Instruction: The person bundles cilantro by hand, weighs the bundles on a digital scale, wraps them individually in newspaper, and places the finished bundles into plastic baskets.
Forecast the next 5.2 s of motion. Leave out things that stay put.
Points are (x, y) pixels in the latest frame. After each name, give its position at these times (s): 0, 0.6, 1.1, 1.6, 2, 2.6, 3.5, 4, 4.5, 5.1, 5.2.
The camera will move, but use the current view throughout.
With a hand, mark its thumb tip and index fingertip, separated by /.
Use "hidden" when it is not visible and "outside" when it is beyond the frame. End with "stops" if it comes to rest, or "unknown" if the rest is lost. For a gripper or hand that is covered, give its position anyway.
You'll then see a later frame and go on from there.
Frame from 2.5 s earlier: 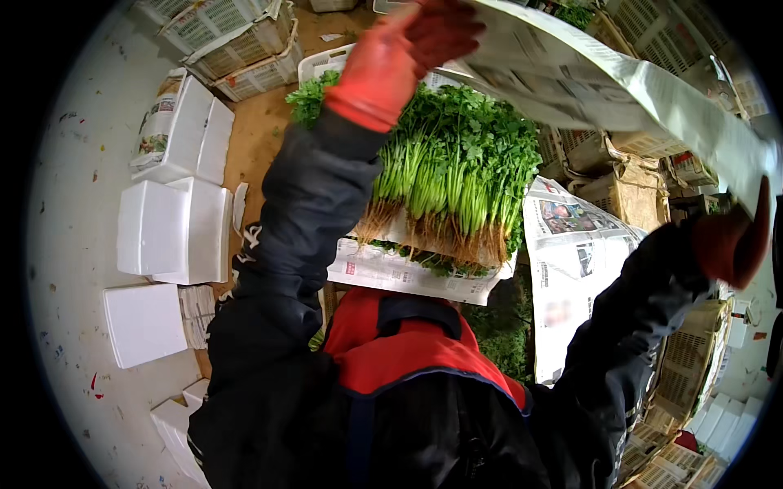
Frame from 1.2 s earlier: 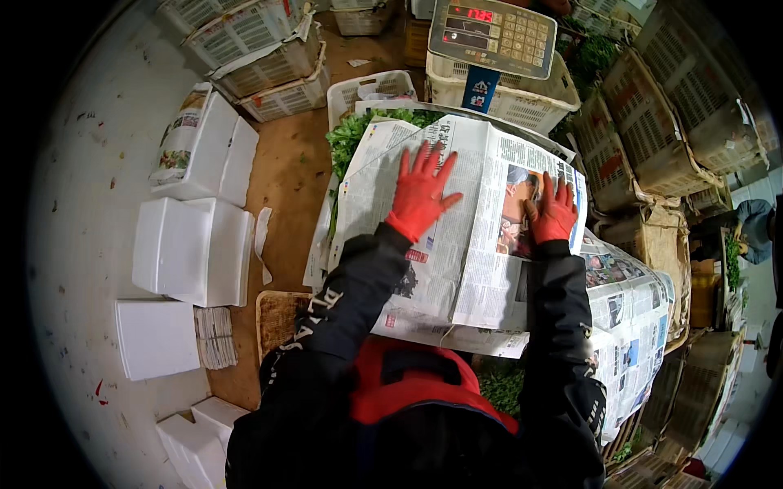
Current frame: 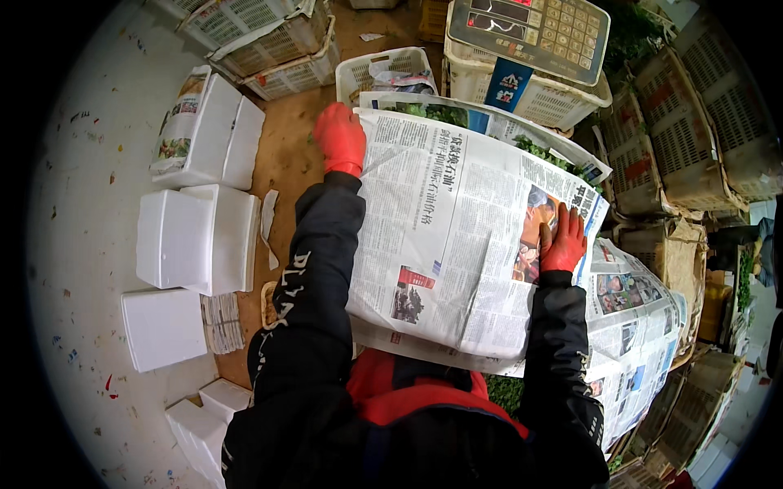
newspaper sheet with blue header: (471, 232) (467, 236) (450, 229) (473, 227) stops
newspaper sheet with red border: (630, 330) (630, 330) (630, 330) (630, 330) (630, 330) (624, 384) (699, 333) (688, 256) (688, 279) (633, 329) (633, 329)
left hand: (354, 117)/(350, 119) (425, 174)/(412, 144) (402, 168)/(389, 142) (448, 193)/(454, 165) (550, 418)/(588, 412) (612, 369)/(623, 354) (597, 375)/(613, 362) (609, 375)/(614, 356) (612, 315)/(598, 316) (590, 398)/(602, 389) (607, 422)/(618, 414)
right hand: (541, 225)/(563, 205) (539, 222)/(559, 199) (530, 218)/(551, 197) (551, 420)/(568, 415) (595, 458)/(598, 457) (615, 437)/(614, 430) (738, 388)/(744, 373) (708, 321)/(708, 312) (696, 352)/(699, 343) (627, 421)/(630, 417) (605, 436)/(601, 433)

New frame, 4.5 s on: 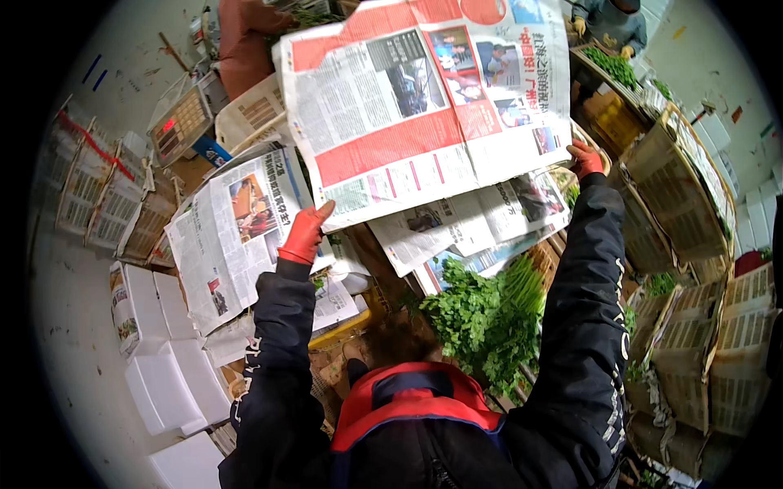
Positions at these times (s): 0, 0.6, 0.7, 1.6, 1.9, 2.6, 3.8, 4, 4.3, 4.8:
newspaper sheet with red border: (434, 108) (462, 192) stops
small cilantro bunch: (489, 312) (489, 312) (489, 312) (512, 314) (510, 322) (523, 322) (285, 231) (286, 231) (283, 231) (275, 224)
left hand: (331, 202)/(333, 213) (406, 279)/(410, 262) (489, 291)/(490, 272) (520, 305)/(503, 275) (515, 311)/(505, 294) (528, 317)/(513, 304) (274, 218)/(257, 206) (270, 223)/(254, 211) (263, 225)/(245, 208) (245, 238)/(232, 213)
right hand: (568, 145)/(566, 137) (588, 275)/(590, 270) (574, 310)/(571, 311) (526, 305)/(541, 296) (531, 310)/(539, 304) (538, 321)/(533, 315) (294, 208)/(315, 184) (293, 214)/(311, 191) (297, 205)/(317, 181) (319, 189)/(324, 167)

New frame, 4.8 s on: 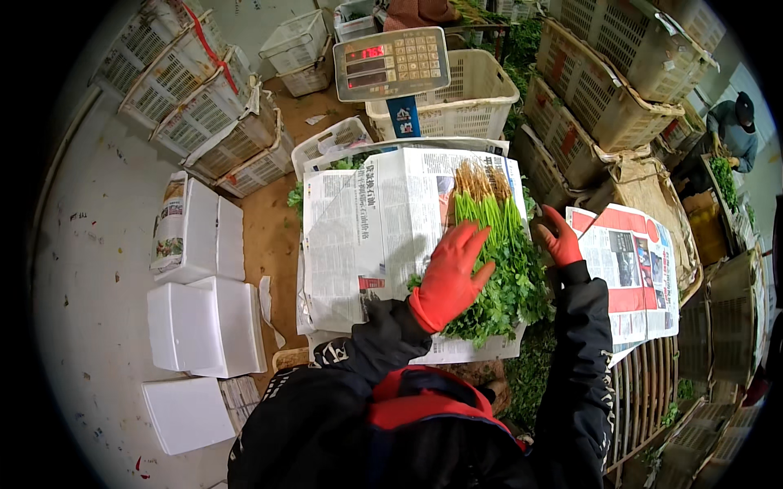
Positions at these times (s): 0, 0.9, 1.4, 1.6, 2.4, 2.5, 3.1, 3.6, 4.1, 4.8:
small cilantro bunch: (495, 251) (482, 249) (475, 257) (503, 276) stops
large cilantro bunch: hidden hidden hidden hidden outside outside (521, 485) (522, 481) (519, 478) outside
left hand: (490, 266)/(487, 230) (483, 248)/(482, 216) (466, 239)/(470, 219) (440, 206)/(446, 190) (595, 449)/(609, 439) (595, 440)/(609, 432) (594, 438)/(602, 431) stops
right hand: (538, 229)/(546, 207) (489, 242)/(496, 213) (491, 251)/(507, 225) (483, 365)/(504, 351) outside (467, 488)/outside (496, 469)/(510, 462) (504, 463)/(511, 457) (512, 454)/(514, 451) outside

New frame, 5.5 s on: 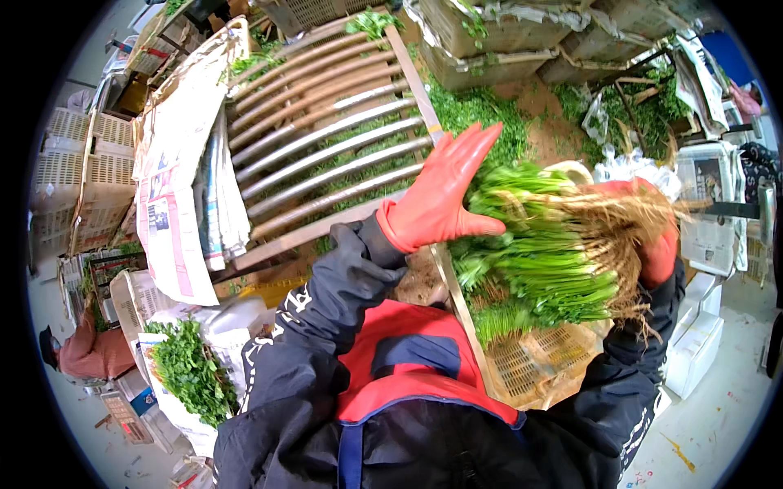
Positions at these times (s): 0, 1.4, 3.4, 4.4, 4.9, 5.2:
large cilantro bunch: (557, 238) (347, 167) stops
left hand: (503, 240)/(496, 129) (297, 256)/(309, 248) (398, 190)/(402, 168) (400, 190)/(408, 170) (389, 182)/(402, 172) (349, 91)/(372, 91)
right hand: (624, 209)/(604, 193) (353, 275)/(349, 265) (403, 109)/(407, 102) (373, 116)/(374, 99) (372, 136)/(375, 126) (360, 137)/(359, 126)

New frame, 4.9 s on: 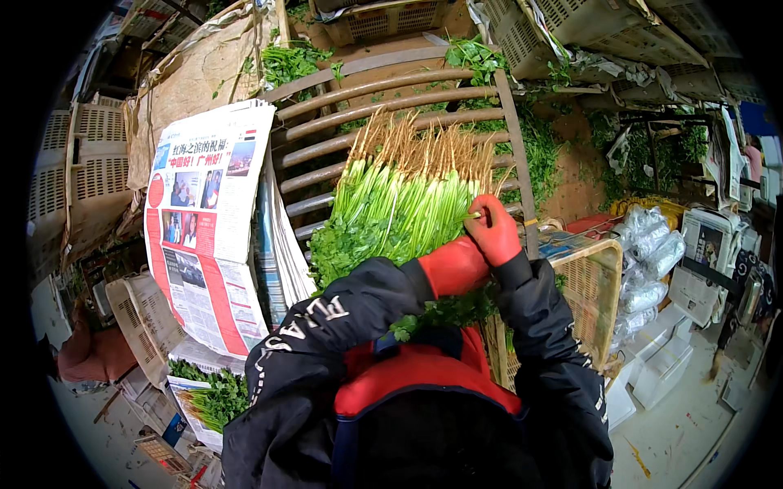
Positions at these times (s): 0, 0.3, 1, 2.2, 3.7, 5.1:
large cilantro bunch: (406, 205) (406, 205) (416, 212) (407, 226) stops
left hand: (484, 276)/(496, 268) (484, 203)/(500, 198) (472, 245)/(488, 236) (427, 234)/(421, 203) (425, 234)/(420, 204) (334, 189)/(340, 193)
right hand: (468, 219)/(472, 207) (463, 227)/(465, 216) (500, 387)/(510, 394) (466, 144)/(467, 147) (442, 157)/(448, 145) (350, 210)/(340, 196)

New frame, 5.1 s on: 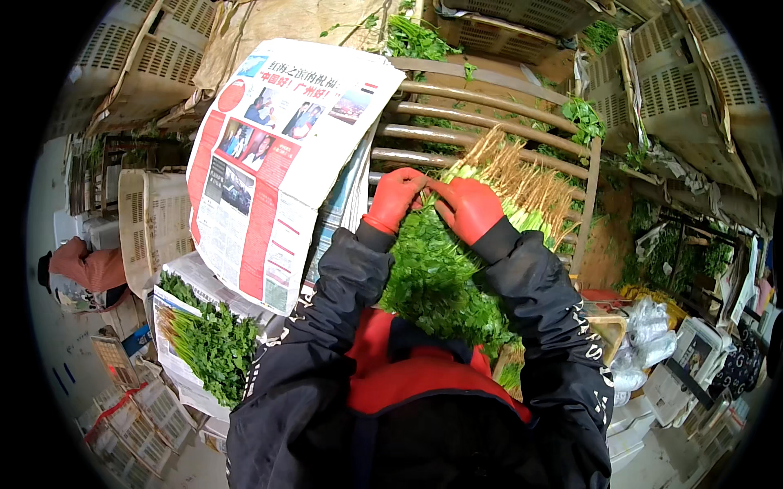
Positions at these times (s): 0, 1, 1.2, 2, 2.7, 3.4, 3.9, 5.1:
large cilantro bunch: (471, 238) (471, 237) (470, 236) (478, 239) (478, 239) (498, 242) (504, 241) (487, 244)
single cilantro sprig: hidden (404, 220) (330, 226) hidden hidden hidden hidden hidden
left hand: (425, 178)/(427, 184) (381, 193)/(392, 201) (252, 242)/(259, 239) (474, 218)/(447, 168) (477, 216)/(448, 169) (487, 178)/(469, 161) (494, 201)/(488, 173) (477, 179)/(476, 186)
right hand: (441, 204)/(436, 187) (445, 203)/(443, 199) (444, 203)/(444, 202) (506, 162)/(513, 155) (599, 161)/(586, 166) (530, 191)/(540, 182) (519, 191)/(515, 170) (514, 190)/(510, 182)

